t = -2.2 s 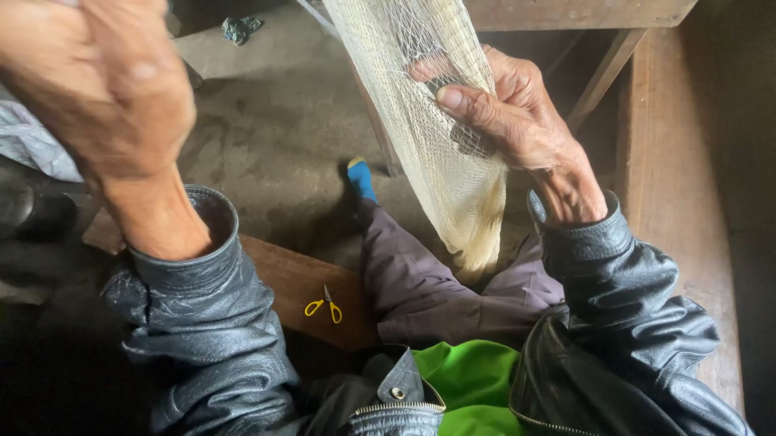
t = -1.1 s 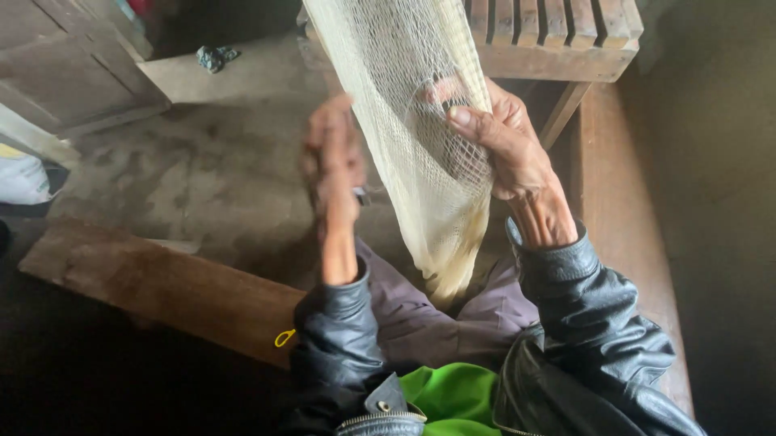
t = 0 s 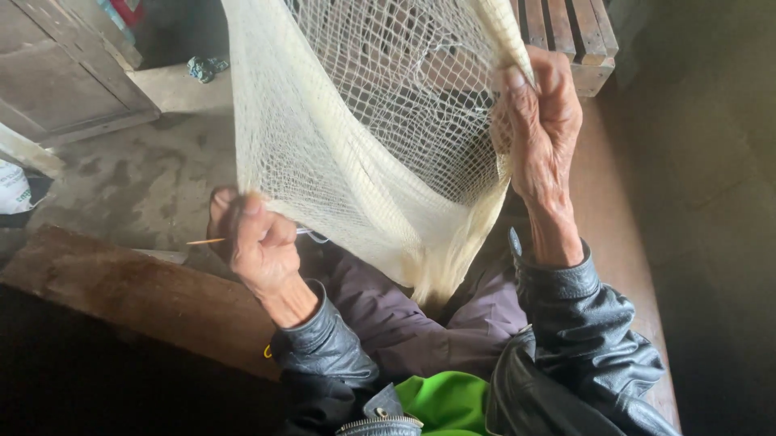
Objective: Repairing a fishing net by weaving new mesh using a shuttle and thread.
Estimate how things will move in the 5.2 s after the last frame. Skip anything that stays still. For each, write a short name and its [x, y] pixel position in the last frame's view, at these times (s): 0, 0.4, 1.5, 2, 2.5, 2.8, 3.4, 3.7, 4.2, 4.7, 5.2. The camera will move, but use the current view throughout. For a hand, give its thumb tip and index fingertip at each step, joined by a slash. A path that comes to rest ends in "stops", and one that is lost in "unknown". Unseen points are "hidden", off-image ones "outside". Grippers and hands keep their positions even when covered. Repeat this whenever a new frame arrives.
cream mesh fishing net: [382, 139] [385, 143] [412, 147] [428, 143] [422, 145] [424, 149] [425, 150] [419, 152] [419, 150] [417, 147] [403, 148]
thin netting shuttle with white thread: [249, 237] [255, 226] [273, 219] [375, 187] [378, 191] [378, 200] [375, 198] [362, 206] [363, 220] [338, 220] [337, 211]
left hand: [260, 202]/[255, 229] [261, 187]/[255, 204] [275, 172]/[262, 166] [416, 166]/[414, 147] [405, 158]/[405, 134] [403, 175]/[409, 164] [404, 158]/[401, 150] [378, 165]/[383, 174] [372, 178]/[376, 178] [321, 177]/[342, 180] [331, 174]/[328, 160]
right hand: [512, 79]/[503, 70] [513, 88]/[509, 89] [493, 113]/[493, 116] [482, 113]/[490, 114] [470, 114]/[479, 121] [468, 116]/[477, 123] [458, 120]/[469, 128] [460, 121]/[466, 126] [495, 106]/[501, 95] [468, 107]/[488, 104] [442, 115]/[458, 120]

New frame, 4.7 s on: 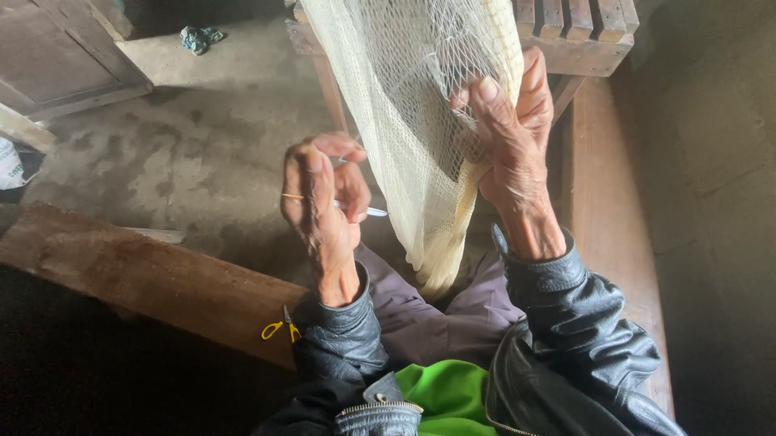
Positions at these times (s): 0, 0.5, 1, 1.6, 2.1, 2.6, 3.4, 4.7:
cream mesh fishing net: [422, 127] [407, 128] [411, 126] [417, 121] [422, 131] [428, 135] [443, 121] [436, 128]
thin netting shuttle with white thread: [336, 205] [335, 195] [372, 172] [385, 159] [344, 162] [338, 147] [403, 186] [370, 201]
left hand: [318, 158]/[340, 162] [329, 154]/[326, 139] [381, 121]/[383, 118] [401, 116]/[399, 111] [318, 98]/[324, 72] [343, 183]/[316, 73] [451, 168]/[437, 128] [383, 160]/[373, 151]
right hand: [480, 83]/[501, 80] [451, 91]/[468, 97] [432, 105]/[463, 106] [432, 113]/[427, 101] [479, 83]/[501, 98] [494, 88]/[495, 85] [533, 71]/[535, 74] [519, 68]/[507, 58]

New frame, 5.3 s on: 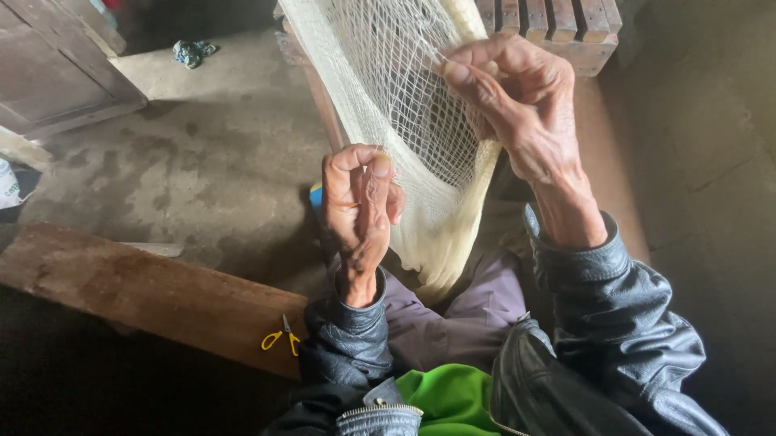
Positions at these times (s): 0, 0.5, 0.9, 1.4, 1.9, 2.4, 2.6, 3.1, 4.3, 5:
cream mesh fishing net: [418, 133] [422, 129] [418, 128] [412, 128] [402, 130] [384, 140] [381, 140] [373, 152] [372, 145] [394, 140]
thin netting shuttle with white thread: [361, 208] [367, 212] [364, 214] [359, 217] [346, 220] [321, 234] [316, 237] [297, 245] [296, 245] [302, 250]
left hand: [381, 167]/[373, 158] [391, 176]/[383, 169] [385, 181]/[379, 172] [383, 183]/[376, 176] [369, 190]/[365, 182] [345, 203]/[341, 195] [340, 207]/[334, 199] [324, 213]/[316, 205] [320, 213]/[310, 206] [325, 220]/[315, 215]
right hand: [454, 75]/[450, 72] [439, 68]/[437, 69] [446, 60]/[448, 62] [428, 70]/[430, 73] [445, 67]/[435, 71] [435, 77]/[437, 78] [446, 86]/[442, 92] [403, 110]/[419, 116] [395, 95]/[420, 88] [441, 90]/[453, 79]

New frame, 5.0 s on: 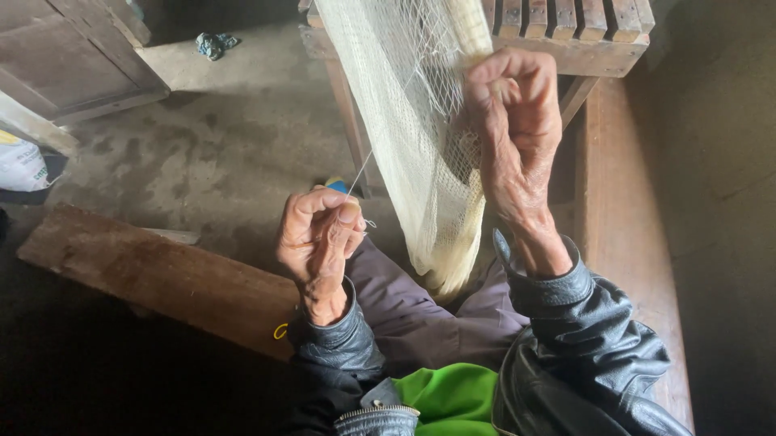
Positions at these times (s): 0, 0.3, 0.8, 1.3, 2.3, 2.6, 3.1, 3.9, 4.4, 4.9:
cream mesh fishing net: [424, 133] [422, 136] [435, 136] [431, 133] [440, 125] [443, 125] [452, 131] [432, 132] stops
thin netting shuttle with white thread: [325, 240] [323, 239] [338, 235] [334, 222] [355, 200] [406, 170] [404, 155] [369, 169] [354, 170] [358, 172]
left hand: [349, 211]/[339, 206] [340, 208]/[329, 205] [357, 198]/[347, 195] [267, 192]/[305, 193] [341, 193]/[374, 174] [406, 191]/[410, 153] [424, 99]/[426, 84] [372, 118]/[368, 128] [368, 118]/[366, 128] [372, 114]/[371, 121]
right hand: [476, 83]/[488, 72] [449, 99]/[497, 25] [471, 115]/[467, 96] [457, 123]/[456, 108] [470, 112]/[469, 101] [471, 112]/[462, 92] [454, 104]/[440, 88] [463, 94]/[478, 99] [463, 95]/[478, 98] [471, 93]/[482, 95]

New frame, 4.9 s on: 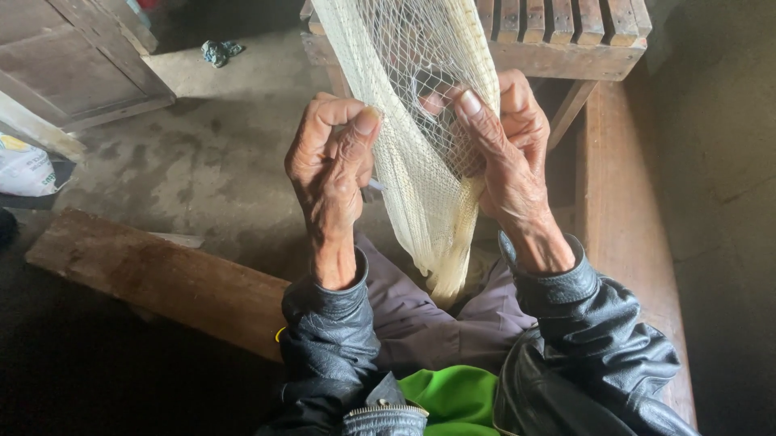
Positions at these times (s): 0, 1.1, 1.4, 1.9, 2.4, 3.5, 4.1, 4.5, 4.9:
cream mesh fishing net: [424, 139] [424, 148] [425, 147] [427, 144] [422, 145] [430, 142] [406, 146] [399, 147] [386, 148]
thin netting shuttle with white thread: [354, 178] [337, 185] [334, 188] [337, 189] [339, 189] [361, 177] [334, 169] [326, 171] [333, 173]
left hand: [367, 122]/[366, 128] [348, 135]/[351, 143] [346, 139]/[351, 140] [352, 137]/[354, 135] [350, 131]/[346, 134] [371, 123]/[354, 109] [343, 119]/[339, 116] [327, 123]/[325, 119] [333, 122]/[331, 120]
right hand: [463, 100]/[474, 102] [508, 87]/[518, 80] [511, 102]/[537, 75] [513, 100]/[539, 81] [509, 89]/[523, 37] [478, 83]/[480, 46] [479, 89]/[474, 61] [484, 91]/[482, 67] [437, 108]/[428, 81]

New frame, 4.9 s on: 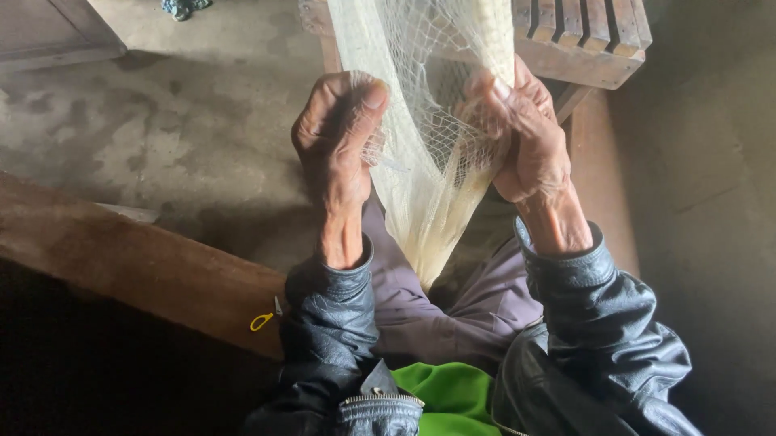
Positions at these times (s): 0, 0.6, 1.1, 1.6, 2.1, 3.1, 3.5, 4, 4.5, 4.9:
cream mesh fishing net: [430, 133] [450, 135] [444, 136] [442, 144] [442, 142] [436, 142] [433, 140] [430, 142] [429, 144] [434, 147]
thin netting shuttle with white thread: [367, 155] [383, 161] [375, 165] [383, 167] [374, 166] [354, 167] [353, 163] stops
left hand: [377, 98]/[370, 95] [400, 103]/[388, 111] [384, 109]/[375, 111] [381, 105]/[372, 110] [408, 118]/[370, 84] [397, 128]/[371, 147] [397, 120]/[365, 145] [386, 126]/[362, 139] [387, 120]/[363, 138] [391, 120]/[366, 136]
right hand: [497, 95]/[481, 64] [476, 58]/[456, 39] [488, 67]/[478, 65] [480, 72]/[475, 72] [473, 101]/[466, 88] [471, 86]/[468, 69] [468, 94]/[471, 93] [457, 97]/[461, 92] [462, 86]/[463, 81] [469, 77]/[467, 80]

